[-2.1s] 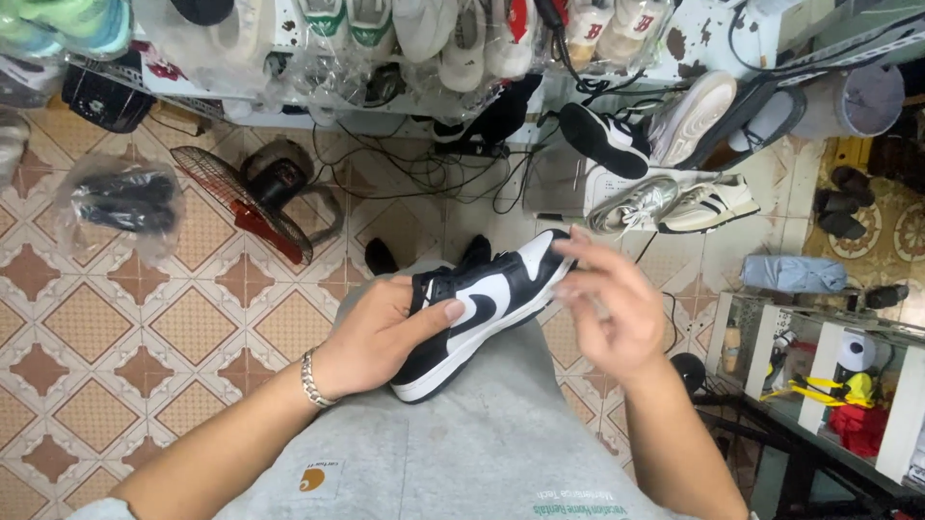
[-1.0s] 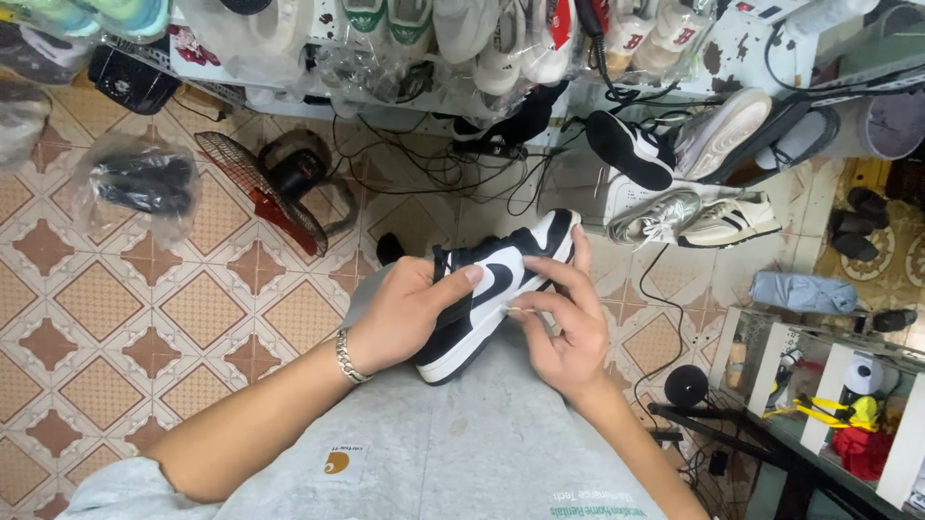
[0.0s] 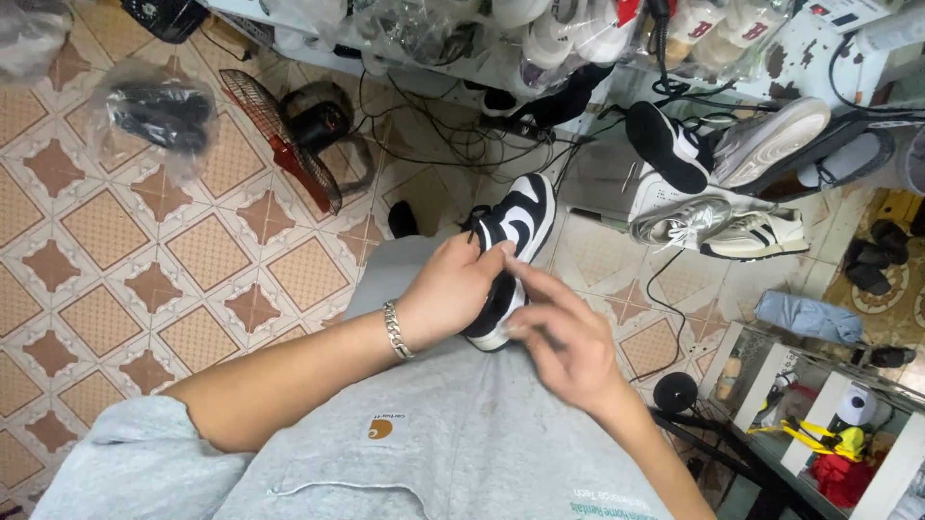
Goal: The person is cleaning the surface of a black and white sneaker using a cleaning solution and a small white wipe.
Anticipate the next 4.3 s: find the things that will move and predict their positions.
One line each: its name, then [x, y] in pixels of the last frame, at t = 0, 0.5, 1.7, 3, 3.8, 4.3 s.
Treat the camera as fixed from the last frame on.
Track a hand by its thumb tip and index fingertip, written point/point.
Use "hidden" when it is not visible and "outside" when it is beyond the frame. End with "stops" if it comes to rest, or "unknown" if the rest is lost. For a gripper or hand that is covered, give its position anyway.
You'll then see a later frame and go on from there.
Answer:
black and white sneaker: [512, 246] [504, 247] [586, 239] [442, 273] [425, 272] [533, 283]
small white wipe: [504, 329] [493, 337] hidden [535, 250] [484, 352] hidden
left hand: [503, 245]/[501, 280] [500, 245]/[495, 271] [515, 312]/[507, 308] [430, 257]/[417, 246] [420, 229]/[431, 219] [519, 242]/[525, 245]
right hand: [513, 317]/[509, 316] [504, 327]/[503, 330] [633, 245]/[623, 253] [521, 256]/[532, 245] [471, 349]/[463, 351] [525, 331]/[579, 291]

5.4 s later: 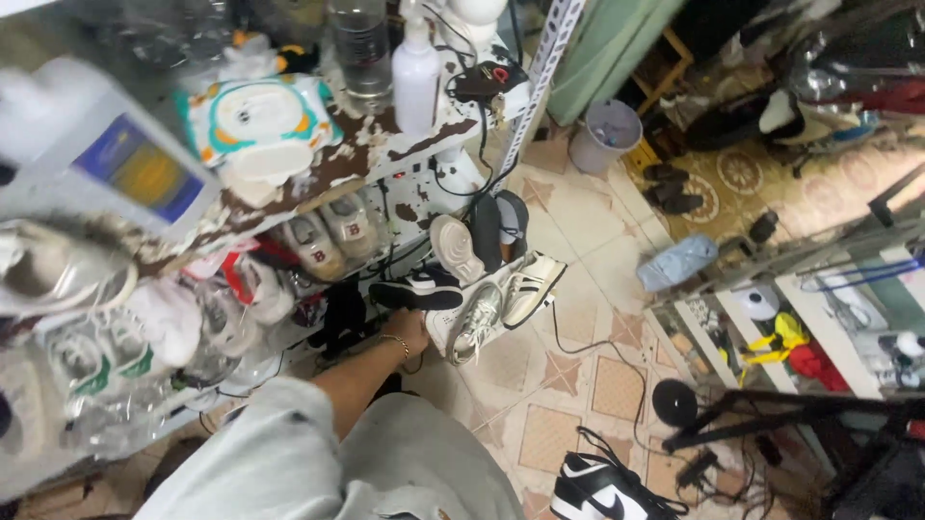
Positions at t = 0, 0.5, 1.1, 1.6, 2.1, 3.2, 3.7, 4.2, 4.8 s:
black and white sneaker: hidden hidden [545, 418] [510, 323] [455, 303] [417, 273] stops
black and white sneaker: [416, 292] [430, 299] [430, 301] [425, 296] [425, 262] [329, 386] [301, 400] [319, 354] [439, 374]
left hand: [430, 330]/[424, 324] [406, 311]/[400, 289] [417, 310]/[405, 297] [422, 304]/[416, 273] [423, 298]/[443, 266] [334, 412]/[327, 368] [305, 429]/[302, 393] [311, 383]/[302, 367] [391, 425]/[408, 384]

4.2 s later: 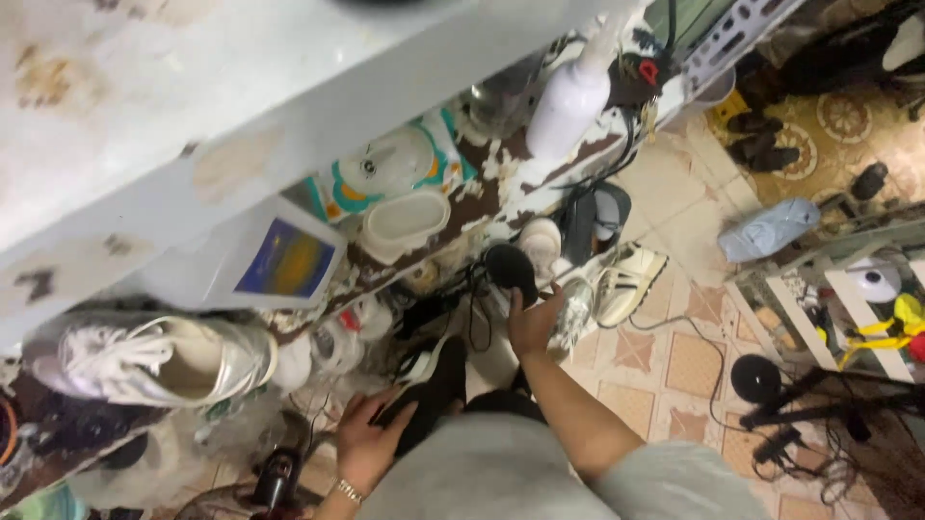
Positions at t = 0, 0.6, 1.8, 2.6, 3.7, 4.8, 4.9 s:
black and white sneaker: [422, 387] [582, 450] outside outside outside outside outside
left hand: [410, 407]/[398, 388] [542, 510]/[556, 465] outside outside outside outside outside
right hand: [518, 288]/[554, 282] [633, 420]/[617, 394] outside outside outside outside outside

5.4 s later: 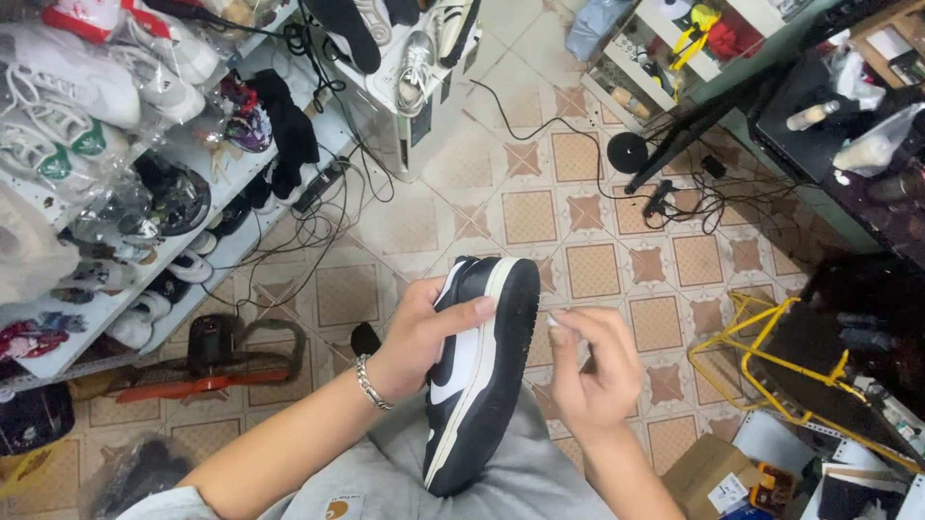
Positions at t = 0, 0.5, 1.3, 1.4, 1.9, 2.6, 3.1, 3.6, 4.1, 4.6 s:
black and white sneaker: [478, 371] [494, 377] [504, 388] [505, 389] [496, 392] [497, 381] [506, 376] [505, 392] [505, 405] [499, 402]
small white wipe: [554, 321] [540, 322] [565, 341] [558, 340] [554, 335] [547, 326] [599, 313] [557, 356] [565, 346] [527, 365]
left hand: [492, 306]/[483, 313] [508, 315]/[500, 318] [517, 326]/[514, 334] [518, 326]/[515, 335] [513, 324]/[506, 335] [515, 317]/[496, 324] [509, 297]/[506, 330] [519, 303]/[502, 350] [524, 317]/[505, 365] [509, 309]/[499, 357]
right hand: [562, 328]/[555, 319] [552, 328]/[542, 323] [573, 338]/[569, 340] [563, 340]/[559, 343] [556, 332]/[546, 337] [558, 332]/[551, 328] [597, 311]/[600, 307] [550, 345]/[551, 354] [563, 330]/[561, 343] [531, 358]/[533, 365]

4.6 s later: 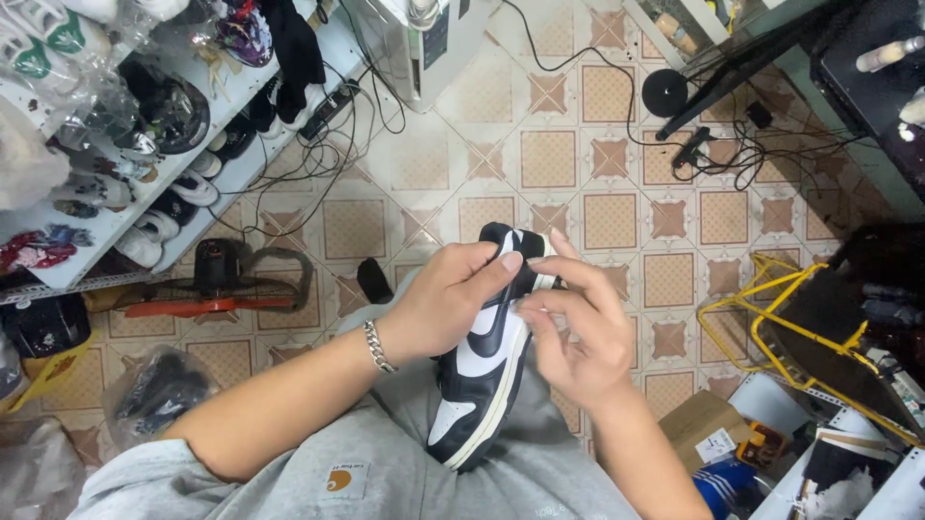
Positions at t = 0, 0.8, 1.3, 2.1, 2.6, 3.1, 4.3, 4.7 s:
black and white sneaker: [487, 344] [482, 335] [475, 332] [468, 333] [472, 334] [478, 331] [472, 335] [469, 337]
small white wipe: [519, 308] [519, 301] [497, 390] [516, 361] [482, 416] [543, 375] [546, 363] [498, 395]
left hand: [507, 247]/[491, 298] [509, 276]/[488, 304] [495, 257]/[450, 280] [471, 253]/[452, 283] [472, 255]/[456, 283] [494, 299]/[471, 298] [476, 303]/[456, 306] [474, 301]/[452, 305]
right hand: [523, 300]/[526, 308] [525, 298]/[526, 303] [500, 382]/[494, 384] [499, 367]/[497, 364] [486, 411]/[492, 413] [537, 370]/[536, 374] [530, 362]/[532, 367] [496, 390]/[501, 397]

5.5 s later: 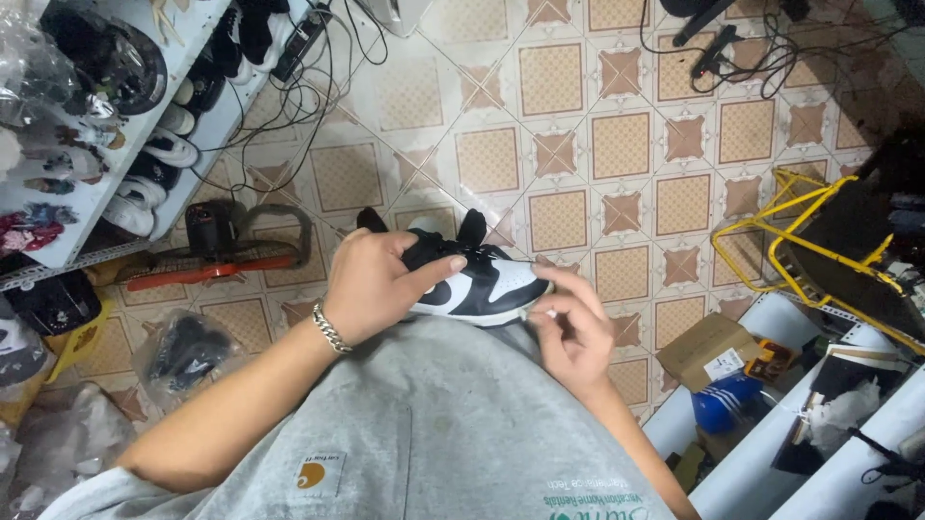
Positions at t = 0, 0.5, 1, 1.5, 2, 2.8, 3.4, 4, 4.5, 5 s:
black and white sneaker: [465, 285] [462, 287] [465, 286] [465, 280] [468, 276] [478, 279] [472, 278] [459, 276] [451, 272] [448, 261]
small white wipe: [542, 313] [529, 309] [551, 285] [527, 293] [533, 292] [549, 265] [513, 283] [498, 288] [508, 265] [504, 251]
left hand: [451, 259]/[403, 286] [445, 259]/[402, 296] [446, 254]/[418, 298] [447, 248]/[421, 296] [441, 245]/[422, 291] [466, 251]/[460, 274] [455, 275]/[447, 303] [436, 258]/[433, 285] [429, 250]/[435, 274] [420, 243]/[434, 256]
right hand: [533, 306]/[533, 313] [530, 296]/[529, 306] [543, 275]/[539, 285] [525, 281]/[525, 293] [518, 280]/[520, 289] [536, 255]/[536, 264] [505, 272]/[503, 279] [494, 278]/[492, 287] [501, 248]/[499, 262] [493, 241]/[492, 251]

